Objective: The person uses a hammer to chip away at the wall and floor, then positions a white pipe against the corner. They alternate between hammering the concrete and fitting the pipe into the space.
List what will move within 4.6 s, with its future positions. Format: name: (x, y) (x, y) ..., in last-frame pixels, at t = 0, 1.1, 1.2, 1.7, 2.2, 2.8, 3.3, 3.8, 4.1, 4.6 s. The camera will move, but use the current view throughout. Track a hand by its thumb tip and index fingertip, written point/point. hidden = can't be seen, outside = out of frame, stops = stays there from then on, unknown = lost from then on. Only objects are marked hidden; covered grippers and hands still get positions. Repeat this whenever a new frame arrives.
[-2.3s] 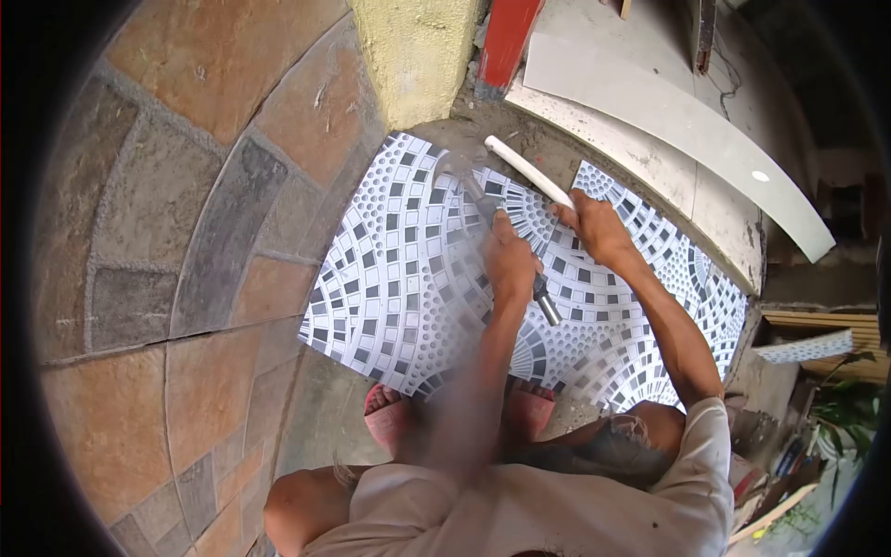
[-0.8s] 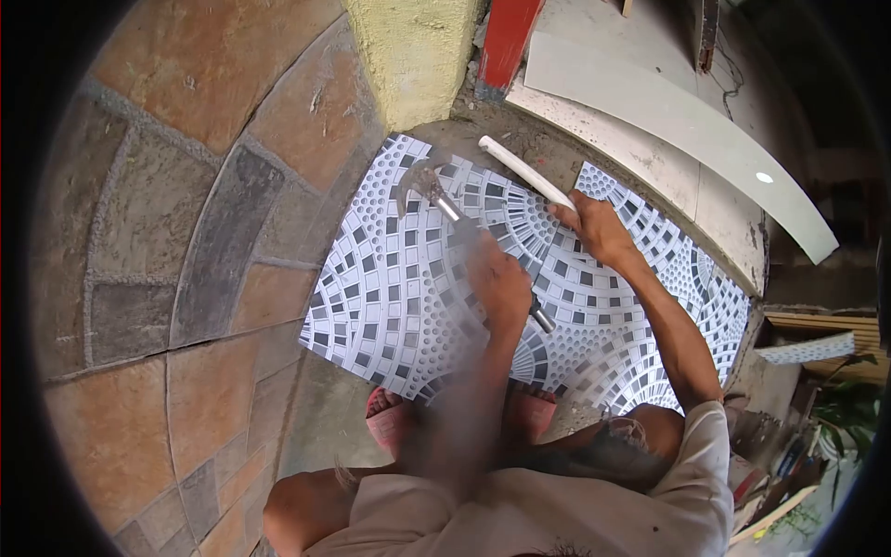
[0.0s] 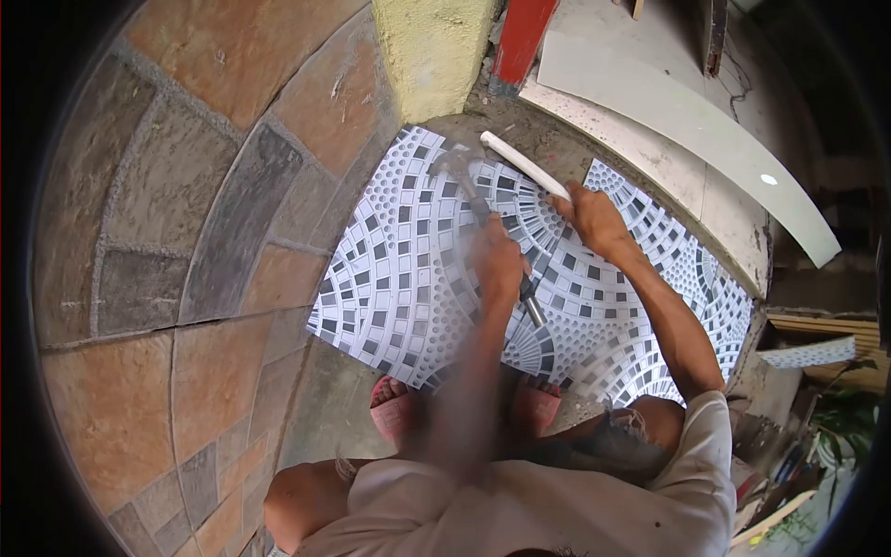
claw hammer with gray grip: (489, 227) (480, 212) (464, 214) (507, 205) (484, 215) (477, 207) (485, 208) (457, 214) (455, 209) (475, 177)
white plastic pipe: (560, 192) (550, 190) (550, 191) (546, 192) (546, 189) (537, 191) (537, 192) (550, 187) (560, 161) (558, 163)
left hand: (484, 222)/(497, 242) (486, 201)/(502, 223) (475, 212)/(497, 231) (513, 196)/(524, 214) (488, 211)/(504, 225) (479, 196)/(498, 214) (481, 201)/(497, 213) (468, 209)/(482, 232) (462, 203)/(473, 232) (488, 180)/(478, 192)
right hand: (549, 201)/(568, 201) (538, 195)/(560, 199) (539, 193)/(561, 196) (534, 197)/(556, 198) (534, 194)/(554, 194) (525, 201)/(547, 197) (523, 203)/(547, 198) (537, 190)/(557, 199) (561, 159)/(575, 201) (552, 167)/(570, 190)

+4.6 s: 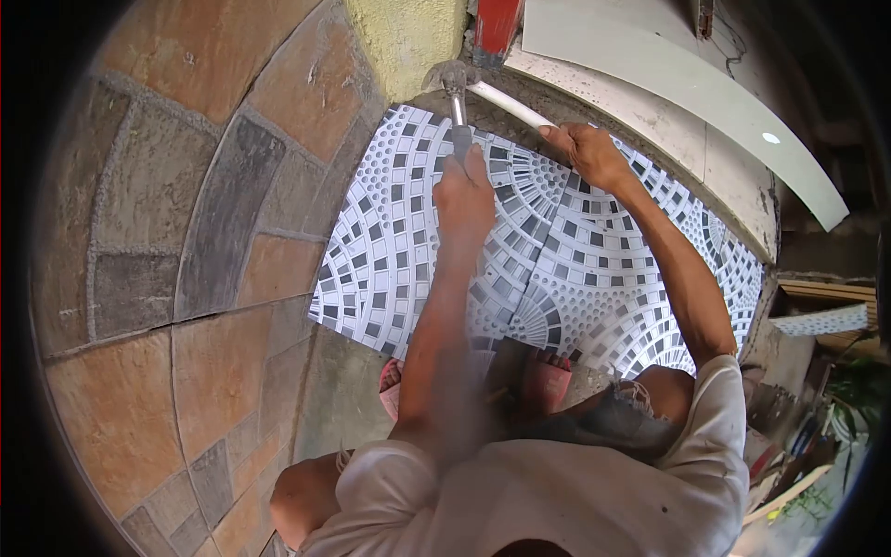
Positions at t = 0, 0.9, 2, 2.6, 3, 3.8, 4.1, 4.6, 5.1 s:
claw hammer with gray grip: (462, 148) (439, 129) (437, 116) (442, 103) (444, 89) (449, 97) (441, 104) (414, 140) (415, 84)
white plastic pipe: (548, 128) (552, 112) (563, 123) (558, 103) (559, 92) (560, 91) (564, 111) (551, 114) (544, 108)
left hand: (475, 150)/(467, 164) (456, 124)/(452, 148) (456, 123)/(436, 135) (457, 101)/(438, 125) (460, 85)/(439, 115) (464, 93)/(438, 120) (453, 104)/(434, 132) (421, 145)/(417, 169) (434, 86)/(420, 117)
right hand: (542, 132)/(565, 155) (550, 119)/(567, 129) (561, 115)/(554, 128) (554, 100)/(574, 122) (556, 94)/(566, 99) (561, 86)/(561, 94) (558, 99)/(587, 135) (550, 103)/(565, 148) (543, 97)/(559, 140)

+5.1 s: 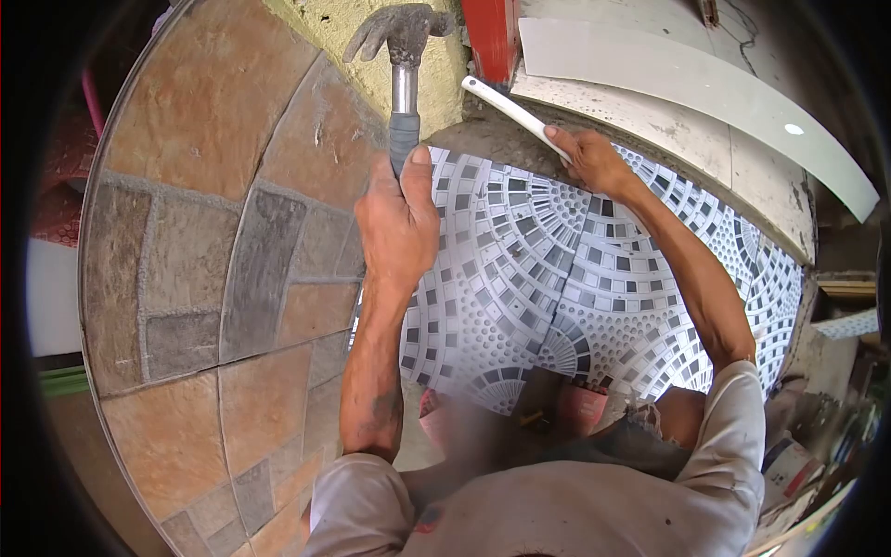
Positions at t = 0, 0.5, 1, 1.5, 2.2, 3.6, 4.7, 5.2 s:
claw hammer with gray grip: (404, 145) (430, 111) (455, 107) (456, 115) (461, 121) (449, 116) (458, 118) (443, 136)
white plastic pipe: (550, 138) (556, 138) (557, 156) (548, 165) (546, 171) (555, 168) (550, 168) (555, 180)
left hand: (419, 147)/(416, 174) (451, 122)/(430, 144) (461, 119)/(432, 137) (466, 128)/(437, 144) (470, 131)/(437, 143) (470, 127)/(441, 147) (468, 133)/(437, 145) (456, 141)/(432, 160)
right hand: (546, 127)/(570, 168) (551, 123)/(574, 167) (548, 129)/(565, 172) (541, 146)/(547, 184) (537, 154)/(541, 184) (552, 150)/(559, 193) (548, 151)/(550, 188) (547, 148)/(563, 199)

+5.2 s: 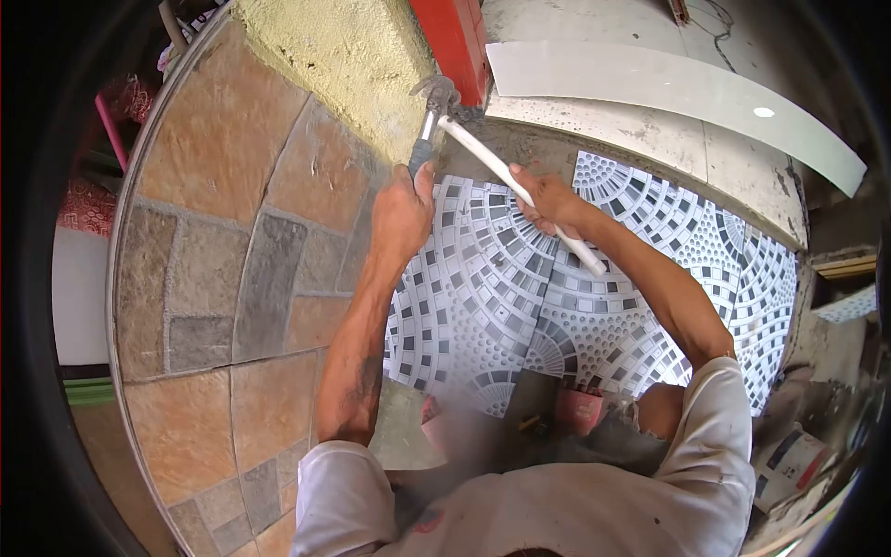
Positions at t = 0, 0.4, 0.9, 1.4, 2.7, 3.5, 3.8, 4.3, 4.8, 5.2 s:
claw hammer with gray grip: (419, 162) (406, 212) (432, 164) (401, 154) (516, 165) (522, 186) (556, 214) (506, 171) (555, 207) (560, 217)
white plastic pipe: (523, 192) (536, 168) (535, 182) (524, 173) (486, 217) (480, 204) (485, 202) (481, 209) (489, 197) (487, 200)
left hand: (429, 165)/(412, 183) (410, 217)/(416, 236) (440, 172)/(418, 183) (411, 166)/(390, 181) (515, 179)/(487, 167) (533, 202)/(507, 187) (553, 221)/(528, 199) (518, 194)/(496, 179) (555, 223)/(530, 202) (552, 232)/(533, 208)
right hand: (513, 164)/(533, 209) (530, 154)/(551, 197) (527, 165)/(544, 206) (516, 153)/(533, 201) (490, 204)/(464, 235) (482, 209)/(452, 225) (479, 205)/(458, 222) (487, 207)/(455, 219) (485, 209)/(466, 194) (481, 205)/(462, 199)

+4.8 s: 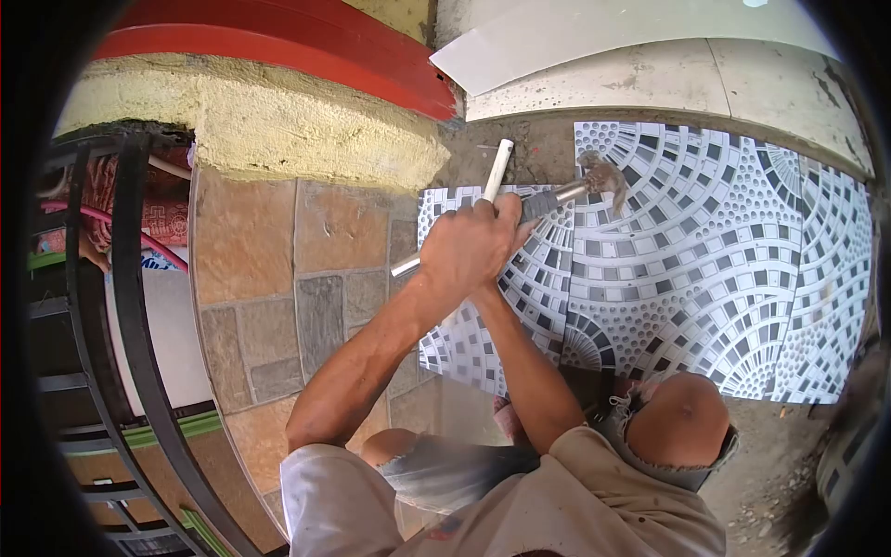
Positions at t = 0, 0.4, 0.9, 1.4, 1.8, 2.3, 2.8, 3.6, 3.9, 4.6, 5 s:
claw hammer with gray grip: (523, 213) (530, 223) (472, 195) (511, 207) (478, 199) (442, 300) (406, 326) (452, 283) (437, 206) (467, 179) (466, 189)
white plastic pipe: (486, 206) (487, 208) (480, 226) (484, 201) (479, 205) (491, 230) (477, 228) (490, 208) stops
left hand: (528, 230)/(494, 218) (526, 241)/(497, 224) (492, 212)/(466, 206) (504, 220)/(479, 215) (473, 218)/(454, 207) (445, 318)/(420, 318) (412, 339)/(396, 341) (456, 298)/(438, 300) (449, 227)/(425, 233) (476, 197)/(444, 197) (468, 203)/(442, 205)
right hand: (481, 221)/(465, 209) (480, 217)/(464, 214) (494, 207)/(466, 210) (454, 213)/(463, 202) (490, 204)/(460, 205) (503, 226)/(478, 238) (488, 224)/(460, 241) (495, 214)/(479, 233) (481, 207)/(475, 232) (491, 210)/(475, 227) (495, 214)/(478, 238)

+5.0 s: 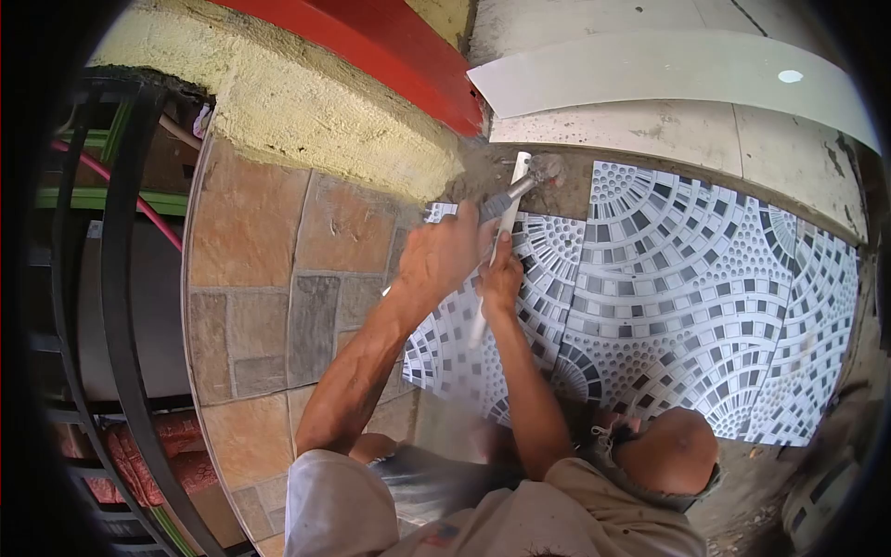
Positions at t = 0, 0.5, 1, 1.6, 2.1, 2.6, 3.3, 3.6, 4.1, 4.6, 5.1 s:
claw hammer with gray grip: (489, 212) (465, 249) (482, 230) (474, 217) (471, 251) (475, 247) (467, 252) (424, 249) (390, 231) (426, 204) (408, 199)
white plastic pipe: (501, 234) (500, 238) (497, 235) (493, 232) (497, 233) (495, 234) (492, 235) (479, 228) (524, 172) (539, 171) (537, 170)
left hand: (489, 226)/(462, 224) (468, 262)/(440, 261) (488, 241)/(457, 241) (480, 228)/(451, 222) (480, 265)/(448, 261) (479, 257)/(451, 253) (476, 262)/(446, 258) (430, 262)/(407, 263) (392, 237)/(398, 247) (432, 211)/(423, 222) (414, 207)/(413, 222)
right hand: (506, 238)/(486, 260) (503, 235)/(485, 252) (498, 238)/(476, 250) (486, 231)/(469, 244) (486, 242)/(476, 245) (489, 245)/(476, 244) (485, 248)/(471, 255) (476, 227)/(474, 254) (511, 170)/(554, 196) (525, 171)/(563, 186) (525, 167)/(569, 191)

